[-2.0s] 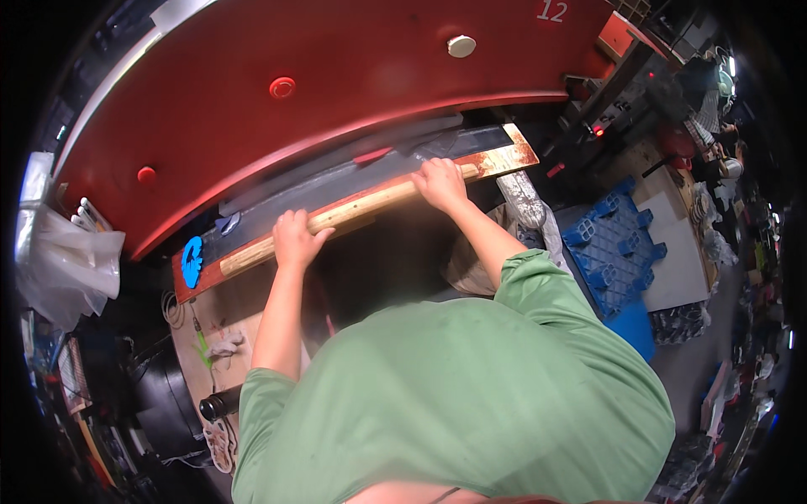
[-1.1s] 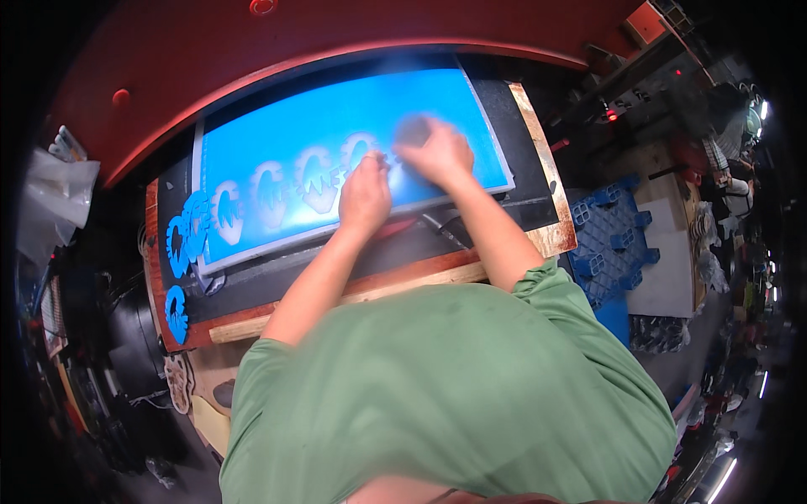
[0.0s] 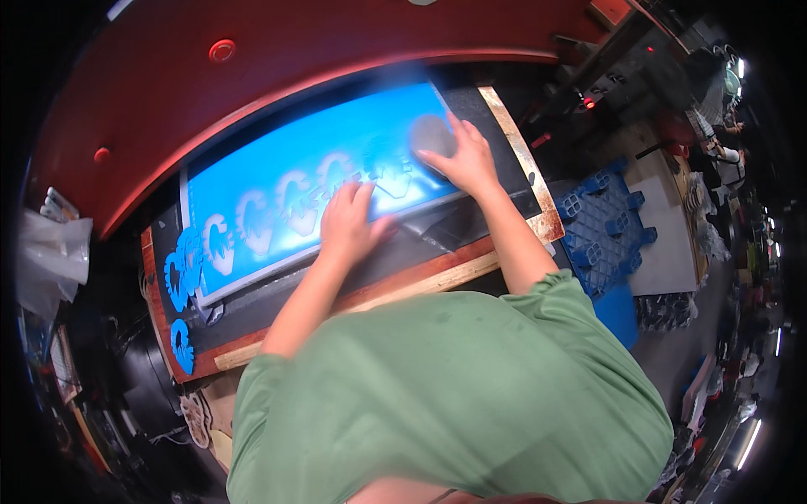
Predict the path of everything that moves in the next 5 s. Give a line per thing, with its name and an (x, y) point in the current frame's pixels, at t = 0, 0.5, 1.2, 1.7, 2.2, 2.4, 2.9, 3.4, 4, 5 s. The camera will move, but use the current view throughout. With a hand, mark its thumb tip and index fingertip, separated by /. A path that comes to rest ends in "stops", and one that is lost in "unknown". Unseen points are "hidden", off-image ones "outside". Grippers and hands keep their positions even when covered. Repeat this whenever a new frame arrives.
wood-framed sliding press tray: (378, 252) (353, 255) (170, 278) hidden (336, 231) (362, 256) (376, 278) stops
large blue sheet: (309, 170) (319, 181) hidden hidden (295, 175) (313, 181) (317, 156) (322, 154) (330, 164) (330, 164)
grey oval cutting die: (432, 139) (429, 211) (429, 211) (429, 211) (429, 211) (429, 211) (436, 139) (520, 134) (531, 177) (520, 184)
blue toothed cutout: hidden hidden hidden hidden hidden hidden hidden (472, 138) (480, 194) (440, 199)
left hand: (386, 223)/(369, 194) (327, 321)/(309, 309) (164, 353)/(140, 339) unknown
right hand: (428, 159)/(450, 126) (444, 248)/(455, 232) (213, 175)/(264, 142) (39, 244)/(60, 213) (408, 251)/(418, 228) (437, 203)/(448, 182) (415, 158)/(429, 120) (508, 122)/(501, 123) (526, 173)/(503, 163) (462, 223)/(468, 169)

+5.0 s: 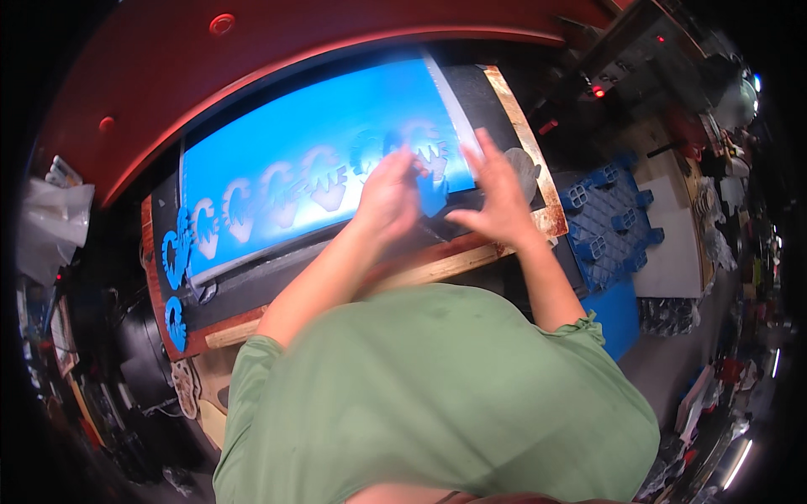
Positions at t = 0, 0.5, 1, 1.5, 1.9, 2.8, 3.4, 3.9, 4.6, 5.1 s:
blue toothed cutout: (431, 186) (460, 107) (381, 164) (390, 188) (373, 185) (443, 97) (410, 133) (414, 129) (407, 143) (405, 141)
blue toothed cutout: hidden (370, 167) (370, 167) (370, 167) (360, 162) (426, 91) (390, 114) (400, 111) (401, 125) (395, 121)
left hand: (403, 145)/(411, 152) (380, 212)/(365, 190) (376, 200)/(369, 196) (377, 211)/(371, 208) (374, 223)/(371, 221) (385, 200)/(384, 194) (413, 127)/(403, 126) (400, 120)/(400, 130) (401, 130)/(393, 144) (391, 128)/(396, 138)
right hand: (456, 212)/(465, 156) (469, 95)/(452, 86) (388, 191)/(376, 157) (397, 193)/(380, 174) (382, 184)/(373, 165) (464, 79)/(459, 75) (413, 115)/(406, 113) (429, 101)/(424, 100) (422, 127)/(416, 122) (409, 131)/(410, 125)

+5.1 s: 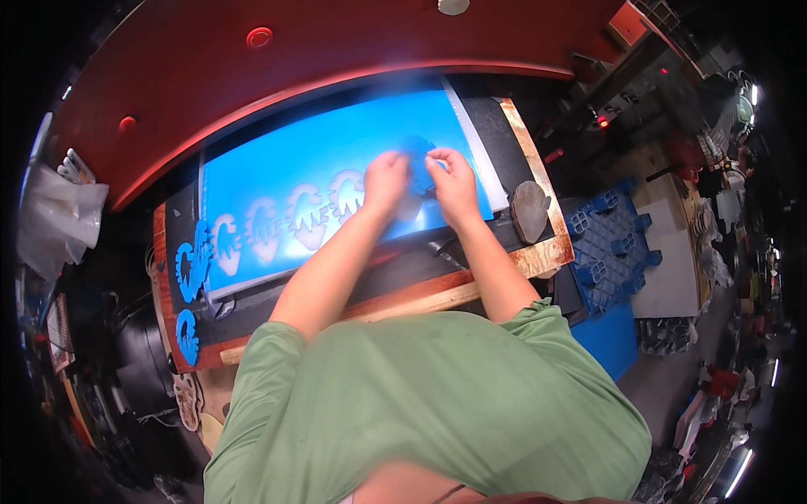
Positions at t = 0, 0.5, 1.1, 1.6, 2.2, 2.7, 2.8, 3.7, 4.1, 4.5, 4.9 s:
blue toothed cutout: (420, 170) (426, 176) (477, 162) (238, 213) (219, 248) (220, 248) (220, 248) hidden hidden hidden hidden
blue toothed cutout: (416, 154) (395, 178) (291, 231) (219, 264) (223, 267) (226, 262) (226, 263) hidden hidden hidden hidden
bunch of blue toothed cutouts: (193, 263) (193, 263) (193, 263) (201, 274) (201, 276) (202, 274) (202, 274) (208, 282) (205, 275) (194, 282) (195, 286)
left hand: (407, 157)/(411, 166) (375, 148)/(384, 159) (291, 235)/(282, 225) (219, 303)/(206, 277) (224, 291)/(222, 280) (229, 279)/(221, 268) (224, 281)/(217, 268) (219, 291)/(199, 285) (222, 290)/(196, 281) (211, 292)/(184, 282) (213, 295)/(188, 283)
right hand: (424, 161)/(425, 155) (440, 161)/(445, 176) (483, 156)/(475, 151) (242, 192)/(244, 178) (239, 271)/(235, 265) (229, 283)/(225, 269) (229, 274)/(221, 262) (218, 268)/(203, 247) (220, 269)/(211, 253) (217, 277)/(195, 254) (217, 282)/(196, 257)

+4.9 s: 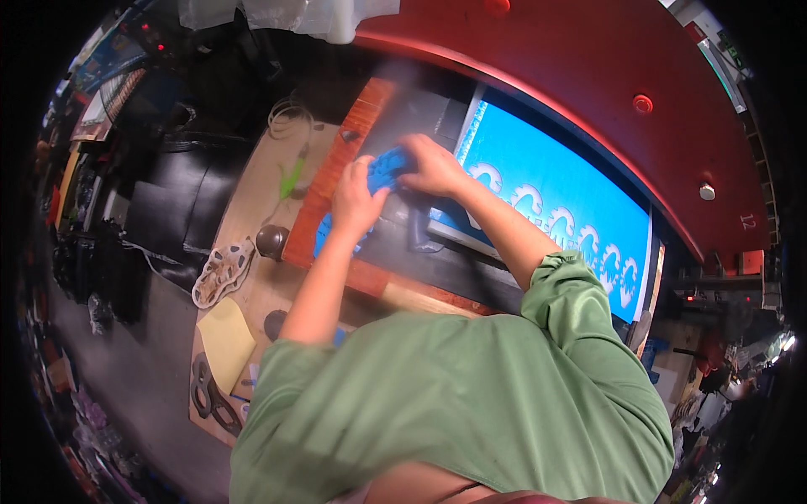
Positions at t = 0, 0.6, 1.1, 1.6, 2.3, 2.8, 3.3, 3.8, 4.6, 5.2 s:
left hand: (385, 188)/(371, 157) (380, 178)/(365, 152) (379, 181)/(368, 149) (380, 181)/(366, 147) (382, 182)/(384, 153) (392, 185)/(379, 153) (381, 156)/(382, 160) (351, 144)/(350, 144) (367, 149)/(362, 134) (377, 187)/(372, 154)
right hand: (404, 181)/(399, 142) (412, 176)/(416, 144) (411, 188)/(405, 172) (407, 184)/(402, 168) (415, 179)/(412, 171) (416, 176)/(419, 175) (418, 181)/(417, 177) (416, 184)/(413, 177) (414, 172)/(405, 159) (402, 177)/(396, 156)

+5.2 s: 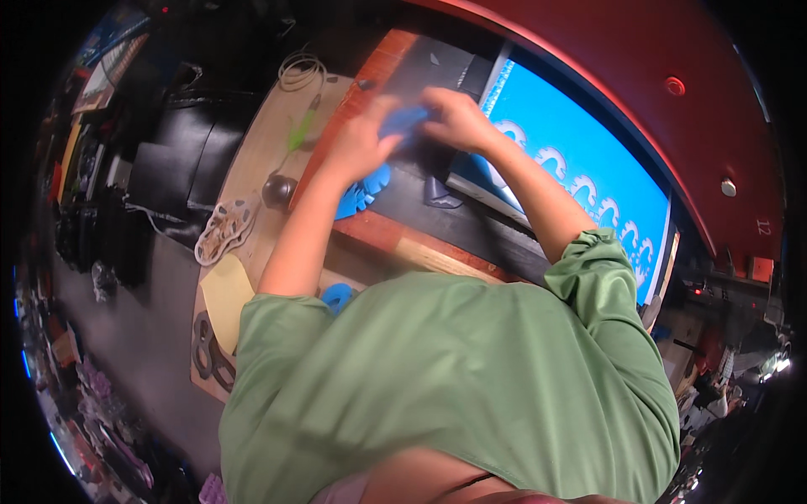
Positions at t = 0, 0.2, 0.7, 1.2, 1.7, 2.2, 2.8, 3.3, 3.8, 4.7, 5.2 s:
large blue sheet: (580, 164) (580, 164) (580, 164) (580, 164) (580, 164) (580, 164) (580, 164) (580, 164) (572, 161) (561, 192) (552, 186)
bunch of blue toothed cutouts: (403, 123) (378, 130) (356, 188) (371, 198) (375, 185) (365, 213) (330, 310) (330, 279) (337, 280) (359, 285) (359, 285)
small stack of blue cutouts: (362, 192) (362, 192) (371, 211) (371, 208) (375, 195) (358, 229) (333, 320) (332, 285) hidden hidden hidden
left hand: (395, 137)/(391, 103) (372, 146)/(360, 110) (365, 211)/(334, 178) (380, 219)/(341, 185) (378, 205)/(344, 178) (366, 225)/(338, 205) (319, 306)/(305, 296) (328, 283)/(304, 287) (433, 193)/(437, 169) (438, 213)/(436, 193) (437, 152)/(416, 129)
right hand: (422, 128)/(416, 107) (392, 138)/(392, 109) (376, 184)/(362, 154) (394, 202)/(375, 165) (401, 202)/(372, 148) (394, 210)/(375, 182) (406, 250)/(389, 209) (499, 229)/(505, 189) (594, 255)/(613, 240) (609, 303)/(624, 291) (642, 272)/(641, 277)

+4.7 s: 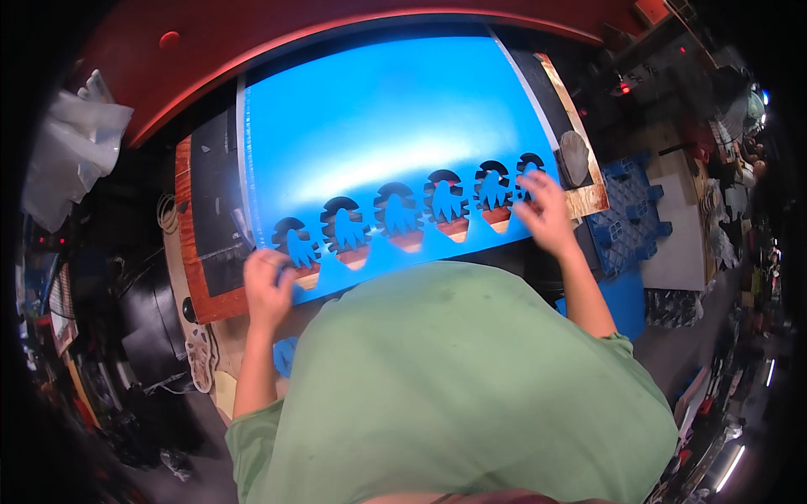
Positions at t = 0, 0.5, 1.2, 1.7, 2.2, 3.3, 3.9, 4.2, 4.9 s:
wood-framed sliding press tray: (385, 233) (385, 233) (385, 233) (385, 233) (385, 233) (381, 237) (383, 117) (386, 158) (379, 178)
large blue sheet: (397, 151) (397, 149) (383, 145) (394, 148) (407, 153) (408, 143) (398, 84) (404, 109) (410, 113)
grey oval cutting die: (574, 157) (574, 157) (561, 141) (574, 128) (283, 171) (306, 152) hidden hidden hidden
left hand: (292, 267)/(279, 255) (264, 222)/(239, 219) (261, 229)/(241, 216) (284, 231)/(260, 220) (309, 241)/(281, 226) (301, 265)/(287, 259) (270, 160)/(247, 157) (259, 202)/(234, 201) (255, 201)/(238, 206)
right hand: (518, 205)/(526, 181) (544, 144)/(551, 148) (549, 148)/(572, 132) (554, 133)/(584, 107) (288, 183)/(294, 136) (433, 232)/(437, 209) outside/(530, 6) (588, 6)/(587, 12) (476, 149)/(491, 139)

